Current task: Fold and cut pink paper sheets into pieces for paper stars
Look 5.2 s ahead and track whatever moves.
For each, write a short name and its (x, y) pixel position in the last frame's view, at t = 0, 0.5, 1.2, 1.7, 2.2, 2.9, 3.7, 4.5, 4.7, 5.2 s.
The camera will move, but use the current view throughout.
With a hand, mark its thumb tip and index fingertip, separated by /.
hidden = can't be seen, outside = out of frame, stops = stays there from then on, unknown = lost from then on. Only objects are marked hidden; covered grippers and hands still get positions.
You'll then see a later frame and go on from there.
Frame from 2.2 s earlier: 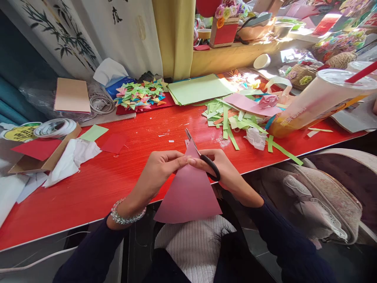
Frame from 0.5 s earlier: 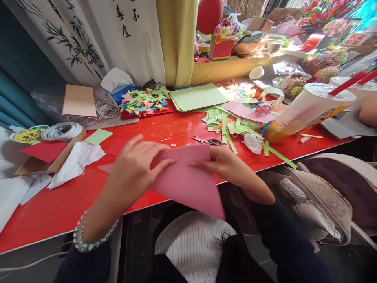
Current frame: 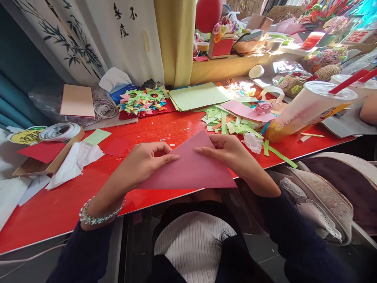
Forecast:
pink paper sheet: (190, 167) (192, 168) (191, 169) (196, 152) (195, 157) (173, 153) (172, 157) (170, 157) (166, 159) (164, 162)
left hand: (181, 155)/(172, 162) (182, 158)/(175, 164) (181, 160)/(175, 165) (152, 155)/(148, 157) (154, 149)/(149, 146) (138, 149)/(139, 131) (157, 172)/(170, 169) (149, 175)/(169, 169) (143, 178)/(165, 171) (117, 192)/(140, 177)
right hand: (195, 149)/(199, 154) (195, 143)/(199, 151) (196, 141)/(211, 155) (214, 127)/(214, 138) (228, 135)/(224, 141) (177, 132)/(189, 139) (172, 135)/(183, 141) (181, 192)/(173, 175) (187, 190)/(179, 176) (190, 190)/(182, 177)

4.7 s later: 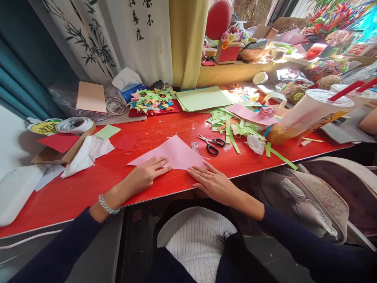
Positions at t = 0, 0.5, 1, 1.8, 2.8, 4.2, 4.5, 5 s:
pink paper sheet: (173, 155) (171, 158) (171, 161) (158, 165) (181, 165) stops
left hand: (150, 171)/(172, 167) (127, 183)/(149, 170) (124, 189)/(145, 173) (143, 210)/(155, 197) (162, 158)/(158, 155) (160, 163)/(155, 161) (158, 161)/(155, 160) (161, 164)/(157, 161)
right hand: (193, 185)/(185, 171) (196, 185)/(188, 172) (210, 183)/(201, 172) (197, 162)/(196, 154) (213, 135)/(209, 138) (224, 133)/(221, 139) (222, 134)/(216, 136) (216, 137)/(216, 144)

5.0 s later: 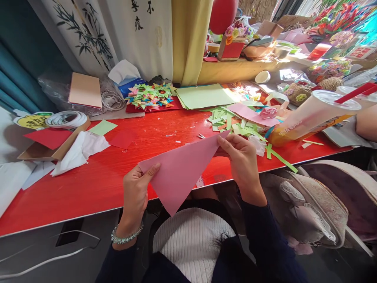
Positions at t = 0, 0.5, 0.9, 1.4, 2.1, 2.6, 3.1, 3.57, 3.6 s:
pink paper sheet: (180, 168) (183, 168) (183, 169) (184, 176) (185, 176) (179, 174) (175, 155) (188, 157) (187, 159)
left hand: (159, 164)/(155, 161) (164, 165)/(160, 163) (166, 165)/(161, 163) (165, 167)/(161, 165) (168, 169)/(165, 168) (158, 164)/(157, 163) (181, 183)/(177, 181) (147, 161)/(146, 162) (147, 161)/(147, 162)
right hand: (219, 137)/(218, 145) (220, 140)/(215, 142) (213, 143)/(211, 143) (217, 141)/(214, 152) (224, 135)/(222, 151) (236, 133)/(226, 140) (172, 203)/(173, 180) (221, 151)/(214, 154) (221, 150)/(214, 152)

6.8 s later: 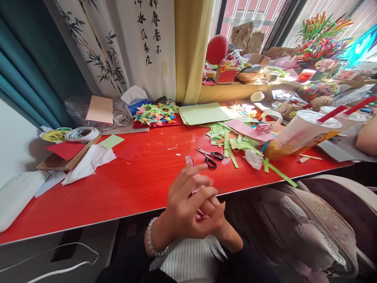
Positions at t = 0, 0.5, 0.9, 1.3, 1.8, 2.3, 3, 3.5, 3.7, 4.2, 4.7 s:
pink paper sheet: (200, 211) hidden hidden hidden hidden hidden (235, 118) stops
stack of green paper sheets: (204, 114) (204, 114) (204, 114) (204, 114) (207, 109) (207, 109) (203, 108) (205, 109) stops

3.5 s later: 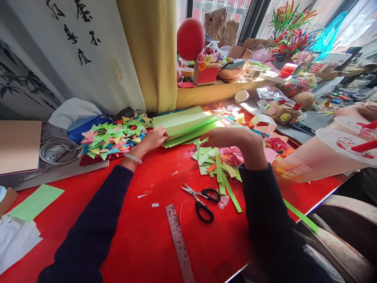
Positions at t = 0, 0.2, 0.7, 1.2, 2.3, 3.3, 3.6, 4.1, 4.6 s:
left hand: (168, 138)/(167, 139) (168, 135)/(162, 137) (166, 135)/(172, 132) (173, 141)/(173, 135) (173, 141)/(179, 129) (165, 136)/(172, 131) (170, 146)/(172, 140) (165, 135)/(164, 138) (163, 130)/(163, 130)
right hand: (203, 143)/(202, 142) (186, 133)/(188, 140) (184, 131)/(182, 134) (181, 134)/(179, 137) (185, 124)/(182, 129) (190, 126)/(188, 118) (186, 128)/(187, 122) (187, 125)/(187, 123) (188, 122)/(189, 123)

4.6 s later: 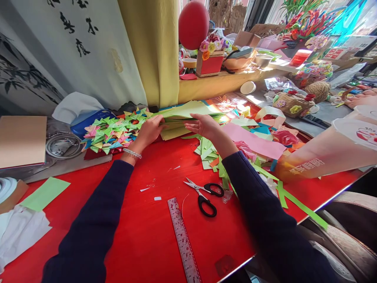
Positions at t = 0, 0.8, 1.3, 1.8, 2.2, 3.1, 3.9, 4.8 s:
stack of green paper sheets: (188, 114) (178, 104) (176, 139) (123, 73) (129, 124) (131, 112) (137, 124) (181, 111)
left hand: (165, 124)/(165, 124) (149, 106)/(156, 115) (142, 105)/(151, 110) (93, 90)/(74, 72) (69, 113)/(8, 72) (82, 120)/(49, 99) (102, 139)/(102, 132) unknown
right hand: (191, 115)/(191, 116) (203, 109)/(191, 107) (200, 110)/(191, 114) (179, 90)/(173, 85) (168, 99)/(175, 76) (169, 100)/(172, 69) (170, 130)/(165, 121) (174, 133)/(174, 132)

